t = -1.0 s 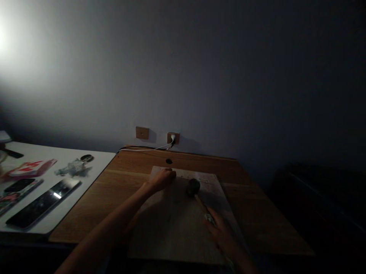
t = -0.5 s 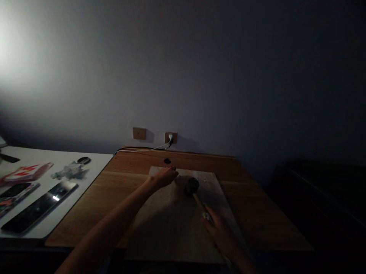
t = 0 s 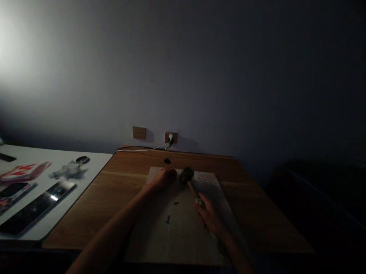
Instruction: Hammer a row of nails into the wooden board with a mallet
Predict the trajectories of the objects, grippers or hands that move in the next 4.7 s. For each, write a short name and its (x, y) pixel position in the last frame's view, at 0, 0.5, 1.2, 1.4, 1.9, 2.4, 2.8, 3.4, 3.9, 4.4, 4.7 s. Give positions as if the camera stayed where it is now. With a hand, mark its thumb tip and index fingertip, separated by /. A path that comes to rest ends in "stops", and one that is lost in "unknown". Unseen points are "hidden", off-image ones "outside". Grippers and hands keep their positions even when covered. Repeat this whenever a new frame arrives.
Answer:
rubber mallet with pale handle: (196, 195) (188, 190) (199, 203) (199, 209) (200, 207) (200, 208) (199, 205) (183, 189) (183, 189) (195, 205) (194, 210)
small metal nail: (176, 203) (176, 203) hidden hidden hidden (169, 173) hidden hidden hidden (169, 177) (169, 177)
small metal nail: (168, 219) (168, 219) (168, 219) (168, 219) (168, 219) (168, 219) (168, 219) (168, 219) (168, 219) (170, 222) (168, 204)
left hand: (172, 178)/(174, 178) (171, 178)/(174, 167) (174, 202)/(172, 197) (173, 197)/(174, 199) (165, 176)/(167, 179) (166, 176)/(168, 180) (167, 177)/(172, 177) (166, 178)/(171, 169) (166, 178)/(171, 167) (168, 231)/(168, 233) (164, 191)/(168, 194)
right hand: (195, 202)/(193, 196) (185, 195)/(185, 188) (197, 211)/(198, 202) (199, 218)/(199, 209) (200, 217)/(199, 209) (200, 217)/(199, 209) (199, 213)/(198, 204) (179, 194)/(179, 189) (179, 195)/(179, 188) (194, 213)/(193, 205) (194, 219)/(193, 209)

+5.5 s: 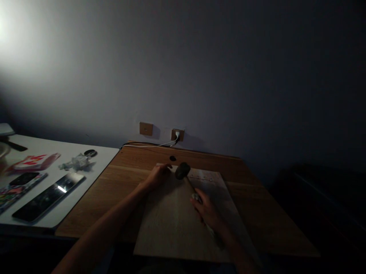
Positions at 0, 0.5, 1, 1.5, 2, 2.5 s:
rubber mallet with pale handle: (193, 191) (183, 184) (198, 200) (197, 210) stops
light wooden board: (189, 210) (189, 210) (189, 210) (189, 210) (189, 210) (232, 195)
left hand: (167, 174)/(171, 170) (167, 175)/(169, 163) (167, 176)/(170, 164) (167, 173)/(170, 165) (154, 210)/(158, 200) (205, 204)/(207, 195)
right hand: (190, 198)/(189, 192) (181, 190)/(179, 187) (195, 198)/(192, 200) (192, 213)/(192, 208) (214, 238)/(210, 224) (253, 210)/(249, 206)

